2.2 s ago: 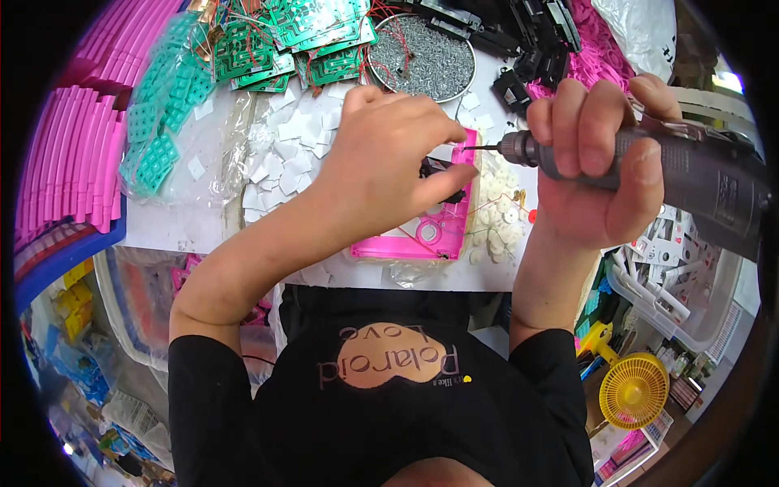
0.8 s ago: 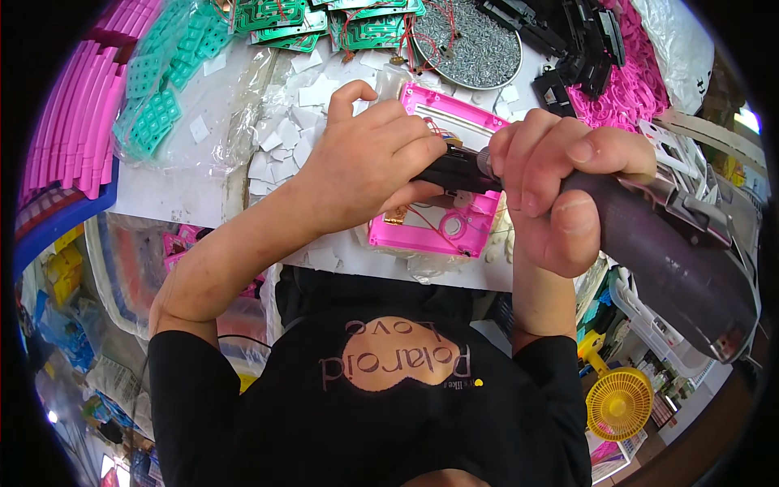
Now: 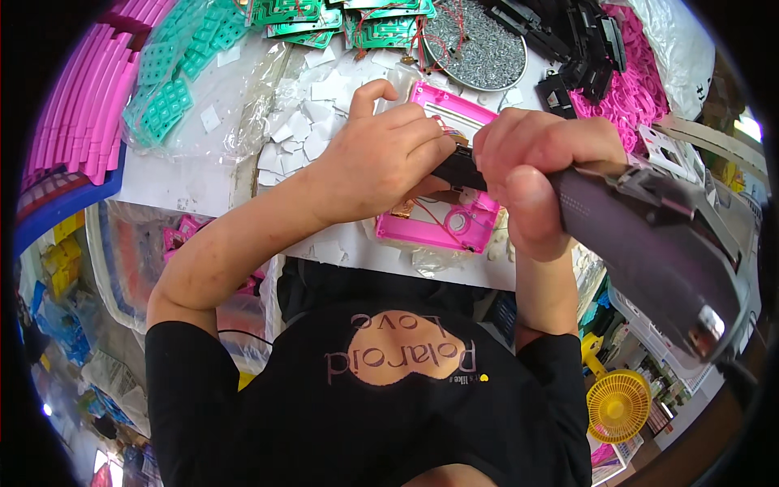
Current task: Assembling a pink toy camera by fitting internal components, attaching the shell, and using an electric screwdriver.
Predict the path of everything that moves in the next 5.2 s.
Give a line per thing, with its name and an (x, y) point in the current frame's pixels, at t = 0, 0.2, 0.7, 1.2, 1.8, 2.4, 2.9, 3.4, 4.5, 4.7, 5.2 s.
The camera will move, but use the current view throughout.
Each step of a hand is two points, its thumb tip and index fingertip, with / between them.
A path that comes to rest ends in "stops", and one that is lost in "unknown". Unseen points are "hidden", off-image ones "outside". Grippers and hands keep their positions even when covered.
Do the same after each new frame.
gray electric screwdriver: (609, 225) (646, 200) (727, 178) (727, 178) (727, 178) (727, 178) (683, 171) (676, 227) (637, 146) (627, 136) (682, 268)
pink toy shell with circuit board: (444, 177) (444, 177) (444, 177) (444, 177) (444, 177) (444, 177) (444, 177) (444, 177) (444, 177) (455, 179) (236, 273)
black plastic module: (458, 168) (463, 169) (461, 133) (454, 141) (458, 118) (459, 121) (459, 121) hidden (477, 131) (478, 130) (195, 236)
left hand: (434, 187)/(445, 150) (437, 187)/(448, 148) (444, 158)/(442, 94) (434, 139)/(448, 97) (434, 150)/(455, 111) (462, 95)/(469, 81) (506, 69)/(498, 60) (501, 147)/(508, 144) (473, 148)/(479, 123) (475, 145)/(482, 120) (192, 265)/(204, 200)
right hand: (504, 193)/(534, 123) (600, 283)/(679, 131) (493, 144)/(497, 127) (467, 185)/(478, 136) (476, 149)/(483, 111) (637, 222)/(642, 102) (667, 153)/(672, 103) (684, 247)/(694, 187) (599, 113)/(604, 99) (567, 97)/(578, 95) (732, 236)/(712, 159)

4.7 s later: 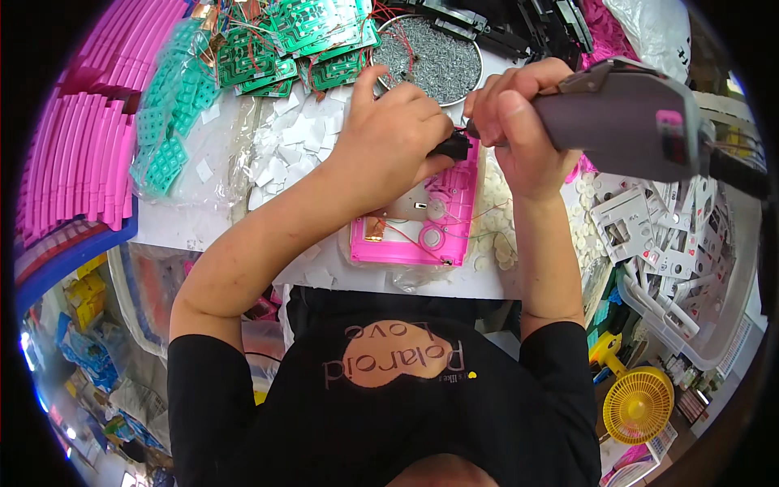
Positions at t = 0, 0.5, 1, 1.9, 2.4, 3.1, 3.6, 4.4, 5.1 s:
gray electric screwdriver: (590, 119) (677, 253) stops
pink toy shell with circuit board: (416, 198) (236, 299) (220, 281) hidden hidden hidden hidden hidden hidden
black plastic module: (444, 145) (200, 271) hidden hidden hidden hidden hidden hidden hidden
pink toy shell with keypad holes: hidden hidden hidden hidden hidden hidden hidden (279, 130) (298, 155)
left hand: (440, 162)/(440, 136) (199, 296)/(201, 244) (211, 303)/(209, 286) (424, 229)/(434, 215) (403, 253)/(420, 216) (188, 113)/(176, 103) unknown
right hand: (495, 97)/(511, 91) (723, 206)/(673, 118) (591, 60)/(593, 44) (450, 208)/(462, 199) (444, 225)/(454, 201) (429, 248)/(437, 218) (432, 250)/(435, 220) (420, 233)/(432, 194) (428, 224)/(429, 212)

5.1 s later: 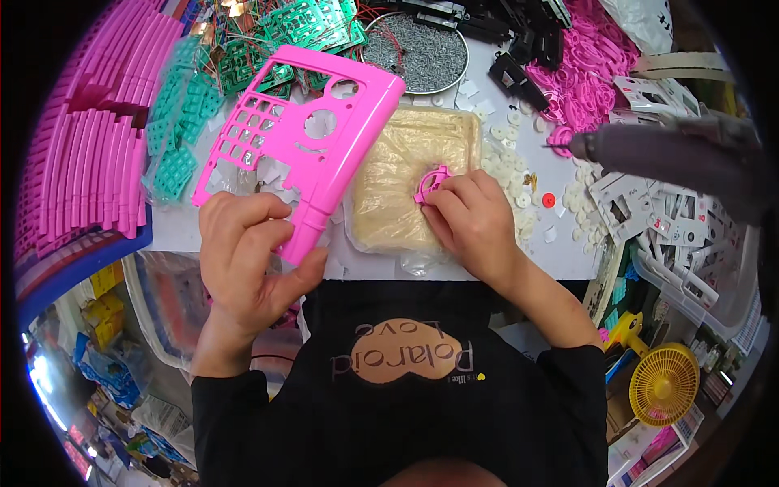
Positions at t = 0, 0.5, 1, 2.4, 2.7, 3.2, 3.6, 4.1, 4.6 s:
pink toy shell with keypad holes: (298, 144) (408, 166) (361, 184) (398, 181) (385, 188) (375, 185) (367, 188) (348, 192) (350, 172)
white printed faceplate: hidden hidden hidden (377, 213) (368, 227) (357, 216) (357, 219) (345, 218) (342, 196)
left hand: (322, 248)/(289, 228) (394, 307)/(392, 266) (321, 209)/(321, 166) (333, 209)/(270, 135) (322, 219)/(285, 124) (312, 217)/(272, 131) (314, 220)/(270, 135) (275, 174)/(283, 143) (265, 142)/(289, 124)
right hand: (433, 208)/(432, 195) (425, 236)/(411, 194) (577, 215)/(583, 198) (425, 234)/(429, 158) (411, 253)/(416, 163) (401, 249)/(404, 165) (400, 240)/(396, 164) (394, 234)/(381, 168) (404, 281)/(389, 200)

